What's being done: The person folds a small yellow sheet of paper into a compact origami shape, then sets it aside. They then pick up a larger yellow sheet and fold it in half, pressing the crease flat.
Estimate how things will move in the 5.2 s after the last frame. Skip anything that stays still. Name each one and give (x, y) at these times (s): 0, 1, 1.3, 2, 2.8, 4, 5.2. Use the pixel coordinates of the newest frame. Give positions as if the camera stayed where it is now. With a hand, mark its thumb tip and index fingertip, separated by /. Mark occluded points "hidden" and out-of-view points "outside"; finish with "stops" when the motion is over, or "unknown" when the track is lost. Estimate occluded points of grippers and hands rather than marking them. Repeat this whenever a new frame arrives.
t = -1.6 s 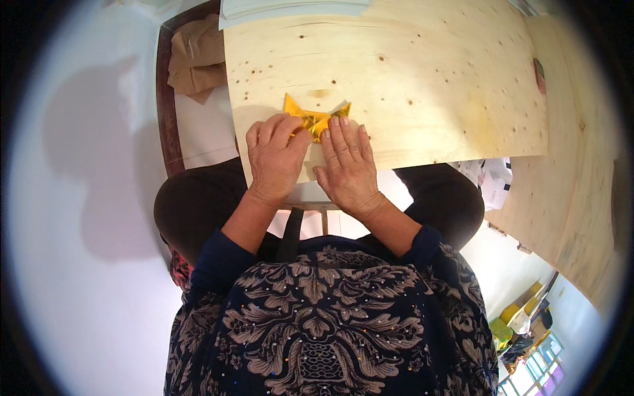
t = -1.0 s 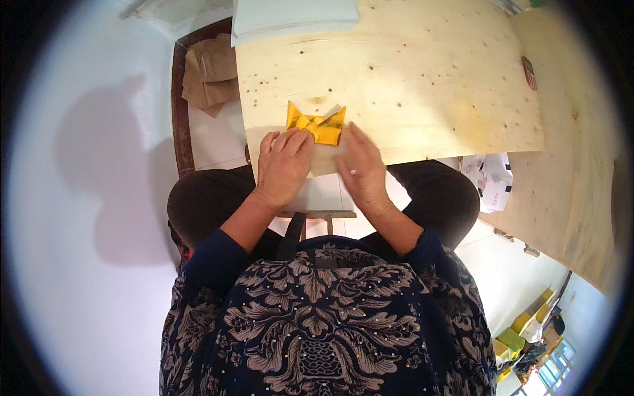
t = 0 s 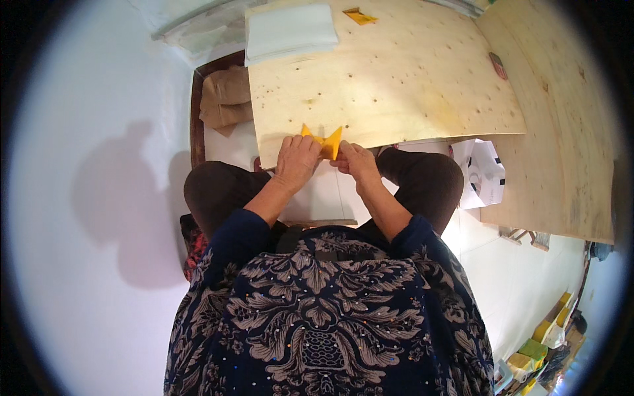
folded gold foil paper: (325, 143) (342, 187) (363, 240) (363, 285) (353, 280) (355, 256) (348, 217)
left hand: (317, 158)/(315, 149) (290, 155)/(311, 143) (334, 212)/(335, 206) (355, 272)/(348, 253) (345, 252)/(341, 246) (331, 234)/(330, 228) (330, 212)/(326, 207)
right hand: (342, 140)/(334, 148) (358, 202)/(353, 181) (416, 233)/(405, 203) (363, 259)/(360, 259) (353, 255)/(356, 255) (351, 236)/(355, 236) (391, 182)/(379, 159)

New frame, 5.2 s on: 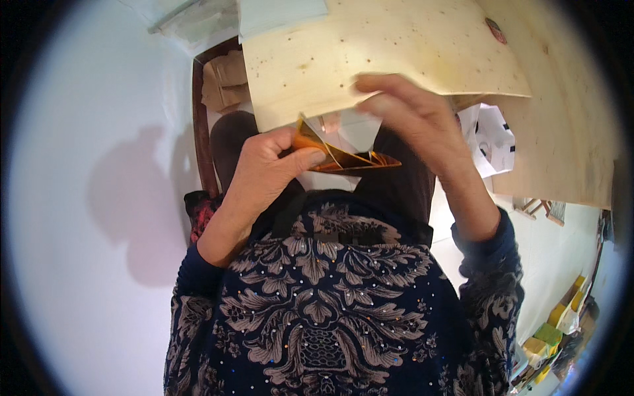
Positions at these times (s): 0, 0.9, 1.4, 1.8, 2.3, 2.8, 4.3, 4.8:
folded gold foil paper: (340, 158) (326, 148) (334, 123) (330, 110) (332, 115) (329, 108) (318, 81) (320, 81)
left hand: (319, 152)/(316, 150) (322, 149)/(318, 133) (309, 116)/(309, 107) (308, 111)/(301, 102) (308, 114)/(305, 104) (306, 99)/(314, 94) (311, 97)/(299, 66) (320, 110)/(318, 85)
right hand: (376, 107)/(364, 93) (351, 165)/(358, 155) (355, 115)/(350, 105) (379, 101)/(370, 88) (382, 99)/(370, 93) (370, 94)/(359, 91) (334, 87)/(346, 64) (329, 105)/(332, 80)

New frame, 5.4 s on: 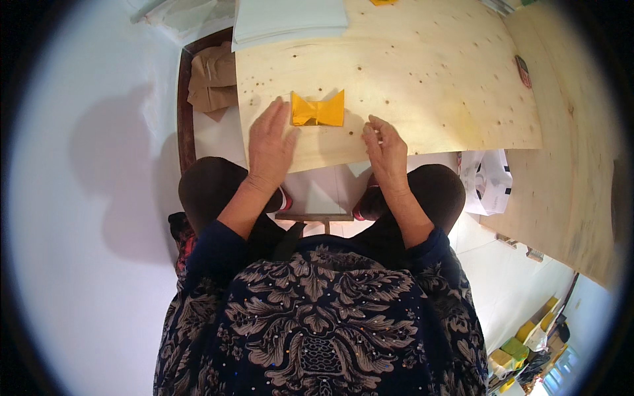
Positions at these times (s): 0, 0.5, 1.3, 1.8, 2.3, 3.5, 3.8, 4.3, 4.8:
folded gold foil paper: (318, 112) (318, 112) (345, 180) (372, 223) (370, 226) (363, 173) (365, 170) (384, 176) (365, 191)
left hand: (292, 132)/(285, 103) (299, 118)/(288, 94) (315, 189)/(303, 121) (324, 235)/(338, 216) (331, 238)/(323, 214) (334, 186)/(322, 177) (338, 184)/(323, 169) (323, 201)/(319, 176) (316, 196)/(313, 202)
right hand: (366, 130)/(371, 118) (331, 117)/(342, 115) (381, 180)/(371, 156) (402, 214)/(385, 186) (400, 229)/(384, 196) (398, 171)/(372, 165) (397, 180)/(364, 166) (397, 169)/(382, 150) (385, 187)/(365, 167)

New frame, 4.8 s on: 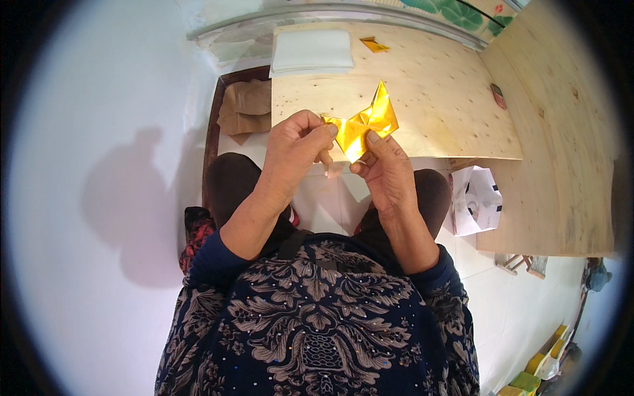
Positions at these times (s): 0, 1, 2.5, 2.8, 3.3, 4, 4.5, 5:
folded gold foil paper: (361, 127) (362, 139) (335, 131) (330, 137) (312, 119) (331, 86) (349, 84) (347, 86)
left hand: (331, 127)/(329, 136) (333, 97)/(332, 100) (311, 131)/(311, 125) (331, 140)/(326, 133) (316, 120)/(312, 115) (305, 76)/(310, 81) (343, 81)/(342, 69) (336, 75)/(334, 71)
right hand: (374, 131)/(362, 126) (356, 156)/(344, 147) (344, 133)/(351, 138) (337, 135)/(342, 139) (364, 85)/(362, 90) (336, 97)/(339, 102) (359, 96)/(359, 94) (354, 88)/(354, 87)

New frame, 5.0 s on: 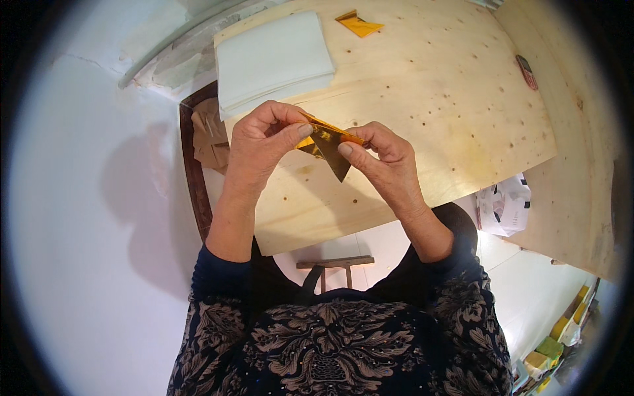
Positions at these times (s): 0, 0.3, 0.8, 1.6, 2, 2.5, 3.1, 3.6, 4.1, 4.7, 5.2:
folded gold foil paper: (330, 145) (329, 142) (326, 142) (326, 130) (324, 161) (327, 179) (324, 147) (339, 156) (335, 153) (338, 156) (336, 150)
left hand: (307, 128)/(302, 122) (305, 127)/(300, 117) (304, 128)/(299, 121) (304, 125)/(299, 119) (308, 138)/(306, 125) (315, 148)/(324, 130) (301, 122)/(301, 113) (325, 142)/(328, 130) (316, 144)/(320, 134) (317, 145)/(322, 142) (315, 140)/(323, 136)
right hand: (342, 147)/(342, 140) (350, 142)/(343, 136) (360, 135)/(349, 138) (354, 133)/(352, 120) (344, 141)/(340, 136) (343, 144)/(338, 135) (335, 143)/(336, 114) (350, 127)/(343, 132) (361, 122)/(349, 117) (366, 123)/(352, 119) (368, 122)/(352, 117)

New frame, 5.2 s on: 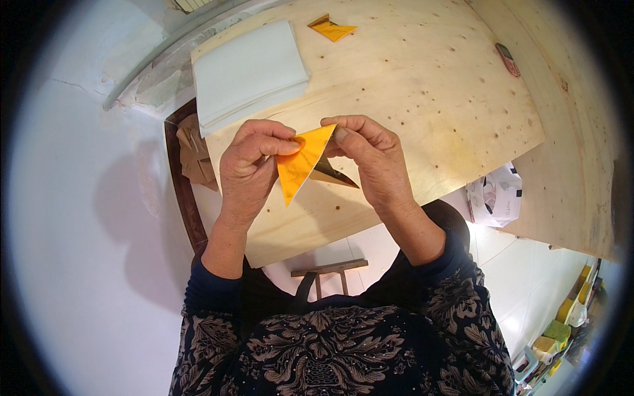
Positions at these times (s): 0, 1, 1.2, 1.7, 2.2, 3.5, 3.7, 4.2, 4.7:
folded gold foil paper: (309, 160) (305, 165) (310, 161) (337, 193) (347, 194) (312, 239) (307, 242) (302, 236) (312, 234)
left hand: (288, 151)/(295, 147) (286, 146)/(282, 134) (285, 150)/(284, 143) (304, 229)/(301, 210) (296, 225)/(291, 208) (286, 233)/(284, 214) (286, 234)/(285, 225) (274, 225)/(275, 218) (250, 315)/(230, 306)
right hand: (338, 128)/(323, 125) (331, 126)/(320, 120) (323, 131)/(319, 135) (305, 218)/(289, 199) (345, 232)/(333, 211) (345, 205)/(326, 202) (341, 208)/(322, 205) (323, 221)/(316, 210) (323, 228)/(315, 220)

